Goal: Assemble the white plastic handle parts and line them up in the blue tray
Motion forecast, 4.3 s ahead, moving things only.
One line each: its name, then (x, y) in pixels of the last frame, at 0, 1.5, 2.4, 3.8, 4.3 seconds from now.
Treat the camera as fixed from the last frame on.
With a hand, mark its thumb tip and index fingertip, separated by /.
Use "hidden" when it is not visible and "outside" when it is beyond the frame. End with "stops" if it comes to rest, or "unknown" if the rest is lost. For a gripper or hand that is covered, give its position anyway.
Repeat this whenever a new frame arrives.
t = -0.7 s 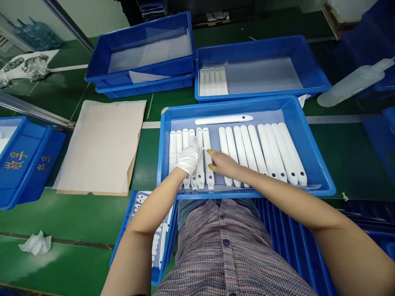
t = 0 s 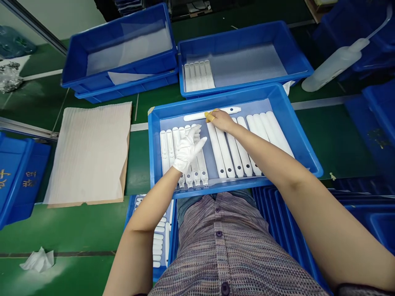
white plastic handle part: (217, 151) (189, 150) (181, 117) (191, 126) (191, 128)
white plastic handle part: (225, 150) (200, 144) (197, 120) (208, 130) (207, 126)
left hand: (205, 138)/(202, 128) (184, 101)/(181, 111) (206, 135)/(211, 128) (193, 125)/(200, 123) (188, 126)/(197, 122)
right hand: (205, 115)/(207, 123) (215, 173)/(202, 164) (201, 160)/(196, 153) (209, 132)/(206, 128) (209, 133)/(206, 123)

